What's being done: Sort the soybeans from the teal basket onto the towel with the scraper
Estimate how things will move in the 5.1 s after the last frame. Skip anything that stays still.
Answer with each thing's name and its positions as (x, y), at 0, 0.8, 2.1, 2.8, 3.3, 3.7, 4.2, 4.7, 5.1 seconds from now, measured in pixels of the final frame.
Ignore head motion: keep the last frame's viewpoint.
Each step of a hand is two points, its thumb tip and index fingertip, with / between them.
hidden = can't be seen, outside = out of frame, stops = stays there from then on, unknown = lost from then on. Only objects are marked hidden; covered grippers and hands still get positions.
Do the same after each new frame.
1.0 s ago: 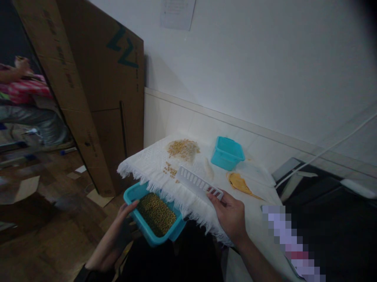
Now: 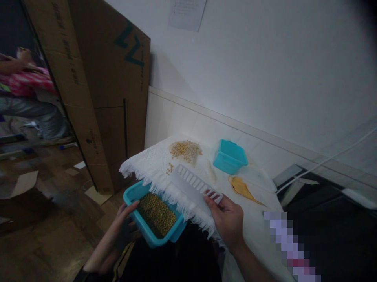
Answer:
teal basket of soybeans: (155, 214) (150, 212) (151, 214) (152, 213) (152, 213) (151, 213) (151, 212) (150, 212) (146, 207)
white slotted plastic scraper: (195, 188) (188, 178) (202, 183) (198, 181) (195, 186) (193, 186) (192, 179) (191, 176) (188, 175)
left hand: (142, 199)/(137, 199) (135, 199)/(132, 198) (138, 199)/(135, 199) (137, 199)/(135, 199) (137, 198)/(134, 198) (136, 198)/(133, 198) (136, 199)/(133, 198) (135, 199)/(132, 198) (131, 196)/(128, 196)
right hand: (204, 196)/(201, 196) (194, 186)/(192, 190) (210, 187)/(211, 192) (205, 186)/(205, 188) (204, 192)/(202, 193) (202, 192)/(200, 194) (200, 185)/(199, 189) (197, 182)/(196, 187) (194, 182)/(193, 189)

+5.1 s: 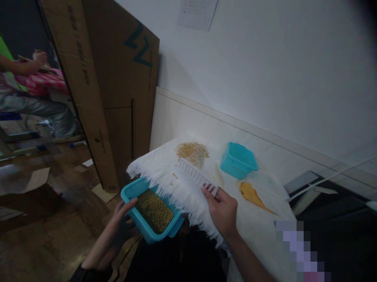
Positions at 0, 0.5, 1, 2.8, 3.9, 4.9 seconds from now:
teal basket of soybeans: (153, 209) (152, 209) (153, 208) (158, 216) stops
white slotted plastic scraper: (196, 179) (191, 177) (183, 180) (203, 188) (198, 187) (200, 192)
right hand: (203, 187)/(201, 193) (197, 184)/(195, 188) (191, 187)/(188, 192) (209, 195)/(208, 196) (203, 195)/(203, 200) (208, 194)/(206, 195)

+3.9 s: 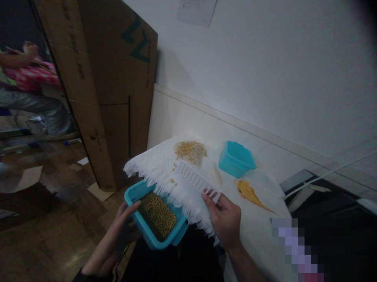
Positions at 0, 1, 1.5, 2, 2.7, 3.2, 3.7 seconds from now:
teal basket of soybeans: (156, 215) (154, 213) (154, 214) (154, 214) (155, 214) (153, 212) (149, 207)
white slotted plastic scraper: (196, 186) (198, 190) (208, 184) (202, 182) (197, 180) (190, 176) (181, 186)
right hand: (202, 193)/(201, 198) (206, 193)/(204, 193) (215, 188)/(214, 187) (207, 187)/(206, 189) (203, 186)/(202, 190) (197, 184)/(195, 185) (193, 190)/(191, 190)

